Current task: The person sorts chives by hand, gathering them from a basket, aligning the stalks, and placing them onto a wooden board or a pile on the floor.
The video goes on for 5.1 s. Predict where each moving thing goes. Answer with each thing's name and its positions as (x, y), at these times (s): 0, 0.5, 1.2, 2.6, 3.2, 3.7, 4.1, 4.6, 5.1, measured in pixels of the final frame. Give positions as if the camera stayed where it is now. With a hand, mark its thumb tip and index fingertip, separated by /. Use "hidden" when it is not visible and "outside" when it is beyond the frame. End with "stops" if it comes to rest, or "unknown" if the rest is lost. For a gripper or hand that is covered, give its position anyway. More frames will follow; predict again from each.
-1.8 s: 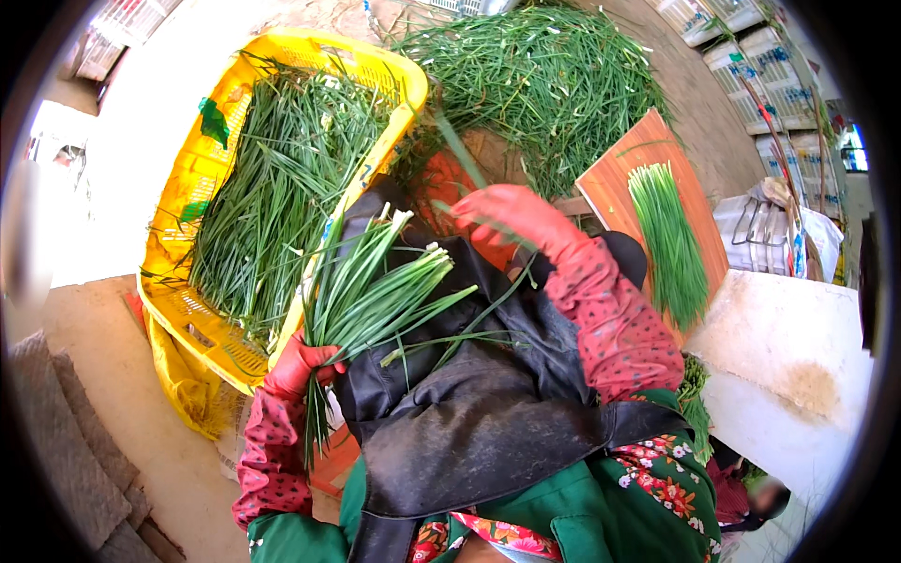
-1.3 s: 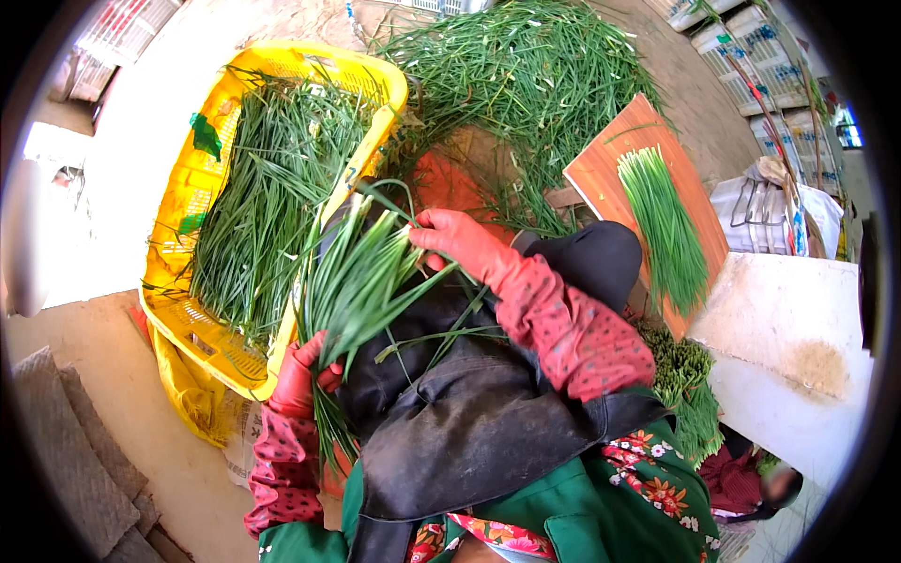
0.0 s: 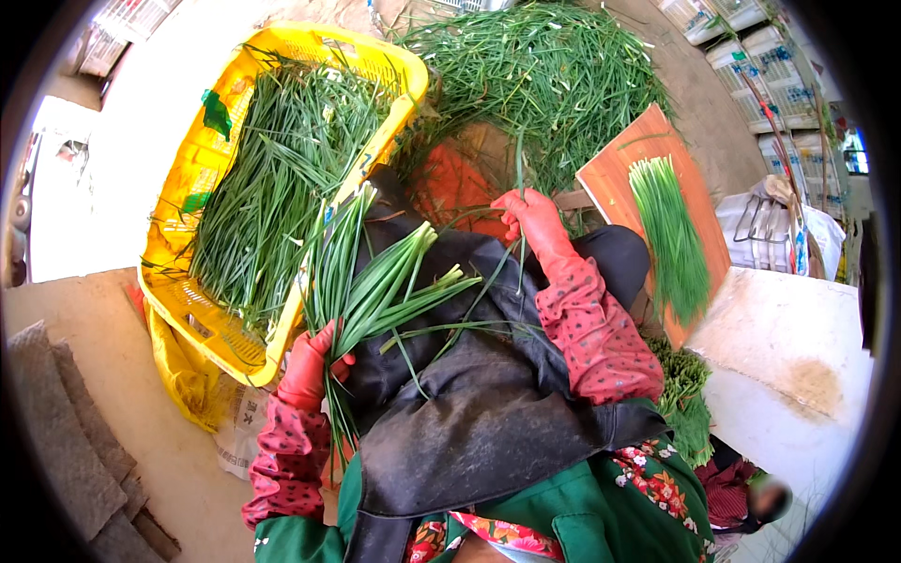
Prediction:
bunch of green chives: (363, 293) (363, 290) (363, 302) (383, 308) (396, 307) (392, 310) (389, 260) (435, 313) (446, 335)
left hand: (332, 319)/(341, 339) (342, 329)/(343, 335) (355, 351)/(354, 347) (371, 357)/(368, 346) (370, 357)/(369, 350) (365, 359)/(362, 350) (371, 307)/(368, 292) (388, 382)/(395, 324) (437, 353)/(446, 339)
right hand: (495, 200)/(484, 206) (491, 213)/(484, 224) (445, 271)/(448, 287) (417, 220)/(426, 220) (395, 216)/(401, 208) (427, 241)/(439, 245) (484, 238)/(476, 258) (460, 215)/(413, 213) (490, 205)/(453, 216)

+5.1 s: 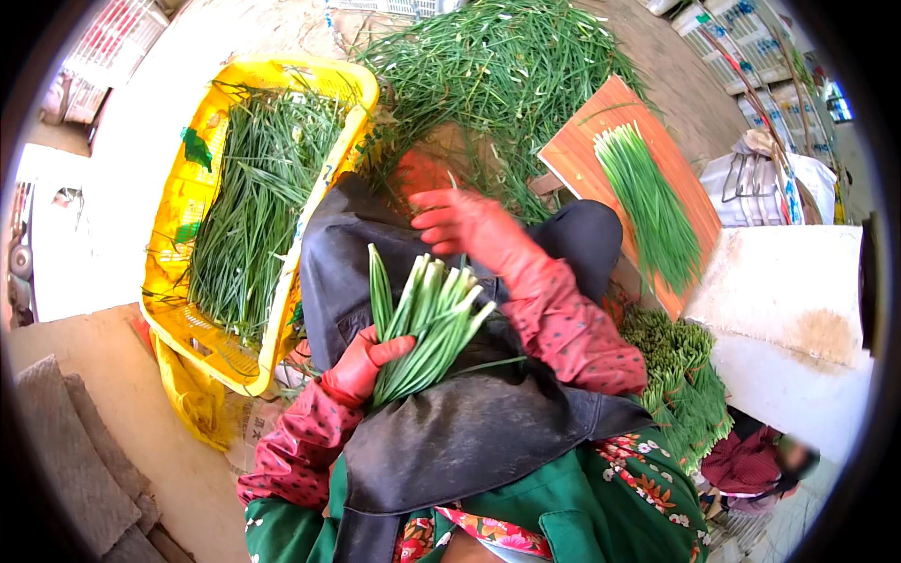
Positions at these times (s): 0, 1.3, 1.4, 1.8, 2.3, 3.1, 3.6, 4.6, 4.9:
bunch of green chives: (420, 327) (391, 328) (391, 328) (388, 327) (387, 329) (377, 330) (381, 329) (386, 326) (401, 326)
left hand: (410, 344)/(422, 331) (389, 346)/(396, 325) (388, 347)/(394, 325) (383, 344)/(393, 321) (383, 345)/(394, 322) (368, 349)/(387, 329) (372, 342)/(388, 325) (371, 341)/(388, 323) (391, 335)/(406, 321)
right hand: (444, 194)/(413, 211) (471, 171)/(476, 150) (463, 198)/(464, 179) (428, 252)/(430, 257) (456, 200)/(463, 222) (404, 269)/(401, 255) (410, 272)/(402, 248) (530, 199)/(507, 191) (414, 270)/(413, 222)

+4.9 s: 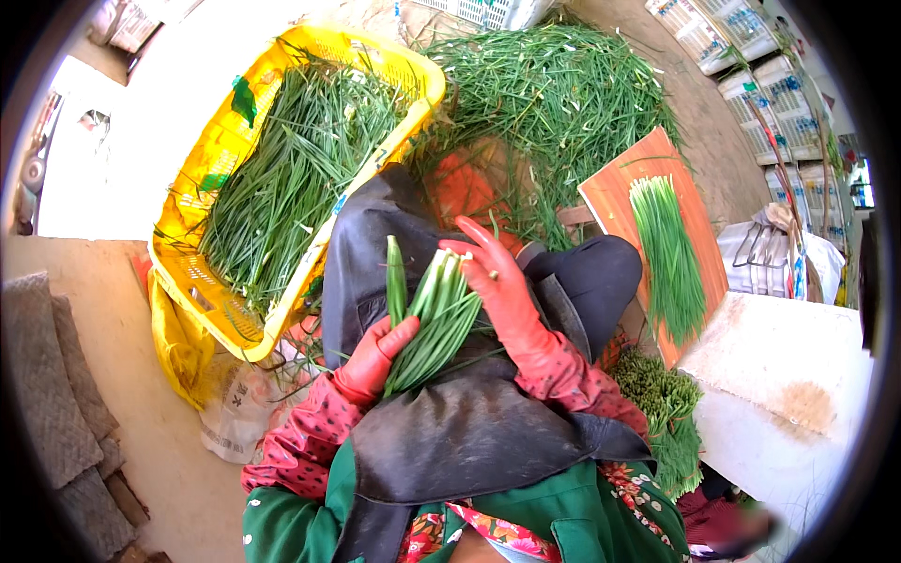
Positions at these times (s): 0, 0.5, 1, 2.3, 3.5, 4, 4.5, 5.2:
bunch of green chives: (429, 321) (434, 328) (434, 316) (496, 202) (658, 228) hidden hidden hidden
left hand: (417, 328)/(431, 318) (439, 330)/(448, 320) (434, 318)/(449, 317) (500, 61)/(515, 53) (537, 275)/(533, 249) (423, 273)/(426, 253) (255, 297)/(244, 287) (298, 295)/(283, 296)
right hand: (458, 269)/(463, 223) (439, 291)/(440, 285) (454, 254)/(461, 202) (509, 78)/(543, 8) (666, 238)/(675, 228) (581, 199)/(579, 172) (332, 160)/(335, 152) (320, 218)/(322, 214)

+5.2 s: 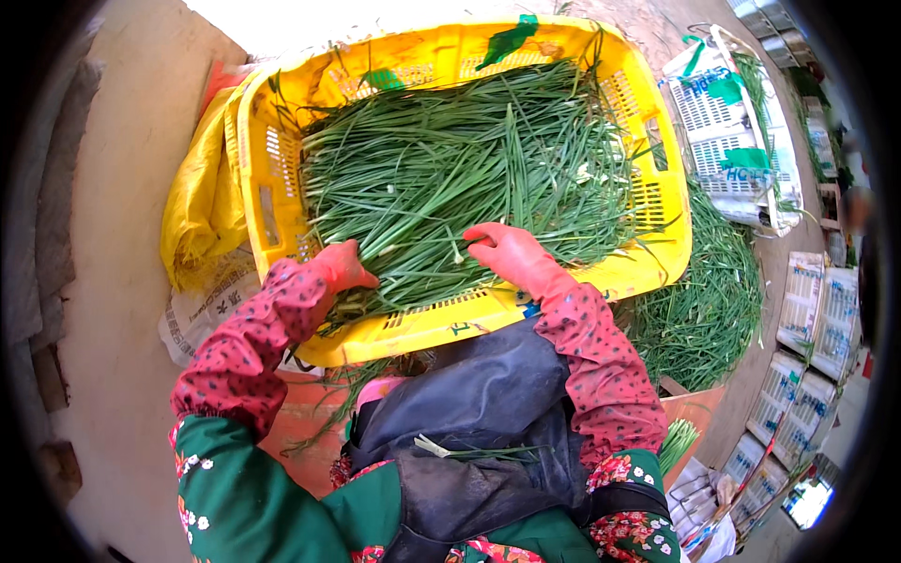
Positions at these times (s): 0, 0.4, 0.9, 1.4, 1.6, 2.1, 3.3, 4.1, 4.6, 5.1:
bunch of green chives: (411, 232) (388, 199) (460, 225) (621, 330) (639, 395) (708, 403) (592, 406) (489, 407) (488, 402) (498, 367)
left hand: (374, 281)/(352, 258) (368, 250)/(358, 242) (411, 249)/(415, 236) (428, 282)/(418, 269) (565, 449)/(573, 420) (660, 440)/(685, 406) (602, 376)/(603, 401) (427, 443)/(418, 441) (427, 438)/(417, 435) (439, 408)/(435, 392)
right hand: (472, 250)/(471, 239) (420, 248)/(429, 256) (438, 230)/(426, 241) (618, 415)/(571, 355) (617, 478)/(585, 413) (658, 443)/(683, 401) (588, 425)/(608, 414) (612, 366)/(607, 359) (605, 368)/(592, 363) (640, 339)/(625, 339)

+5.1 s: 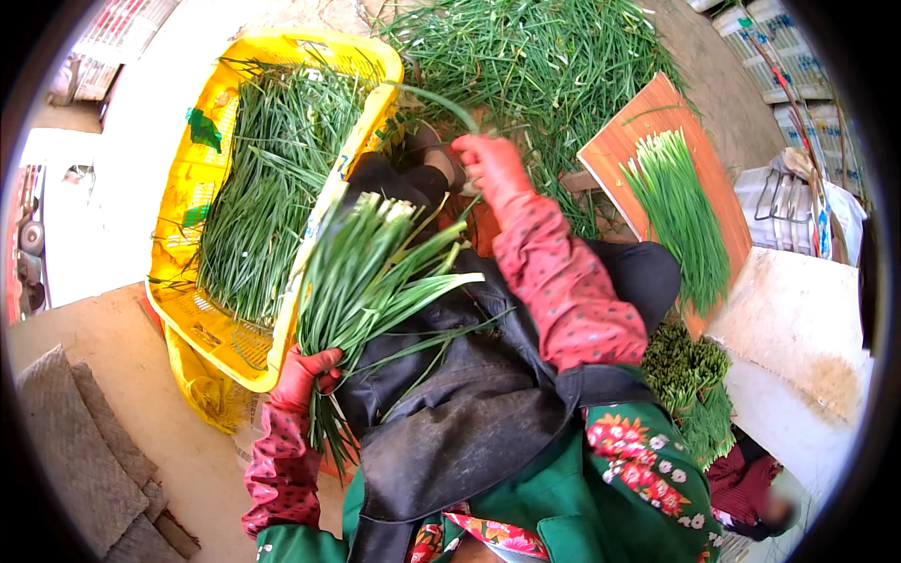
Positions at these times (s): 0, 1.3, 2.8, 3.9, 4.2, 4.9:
left hand: (340, 352)/(334, 343) (333, 344)/(331, 336) (346, 327)/(345, 321) (346, 339)/(341, 319) (346, 334)/(342, 322) (323, 323)/(336, 322)
right hand: (463, 136)/(457, 151) (376, 209)/(373, 203) (483, 196)/(479, 203) (555, 249)/(534, 248) (438, 233)/(451, 199) (414, 193)/(409, 200)

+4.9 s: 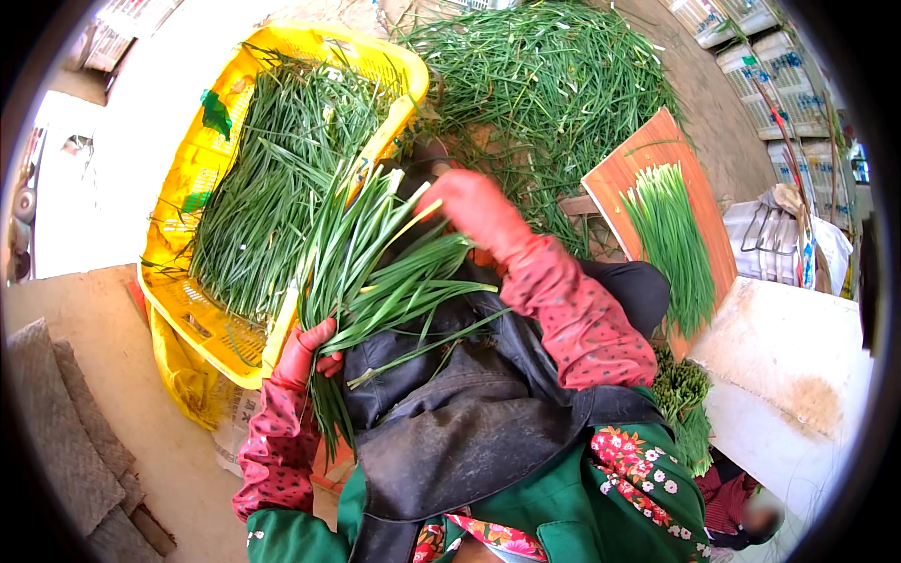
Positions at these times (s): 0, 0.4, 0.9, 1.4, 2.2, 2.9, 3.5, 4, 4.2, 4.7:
bunch of green chives: (360, 274) (359, 271) (358, 278) (347, 277) (363, 284) (378, 285) (447, 203) (436, 321) (442, 332) (455, 348)
left hand: (329, 320)/(340, 320) (336, 322)/(342, 322) (340, 343)/(341, 332) (351, 350)/(350, 335) (356, 358)/(356, 339) (353, 361)/(355, 342) (379, 285)/(395, 233) (362, 402)/(362, 354) (402, 331)/(401, 264) (447, 362)/(451, 343)
right hand: (435, 201)/(427, 207) (421, 204)/(416, 209) (439, 232)/(449, 233) (371, 298)/(375, 280) (415, 231)/(422, 219) (433, 209)/(426, 207) (458, 265)/(446, 263) (462, 217)/(418, 212) (470, 223)/(410, 221) (466, 266)/(448, 248)

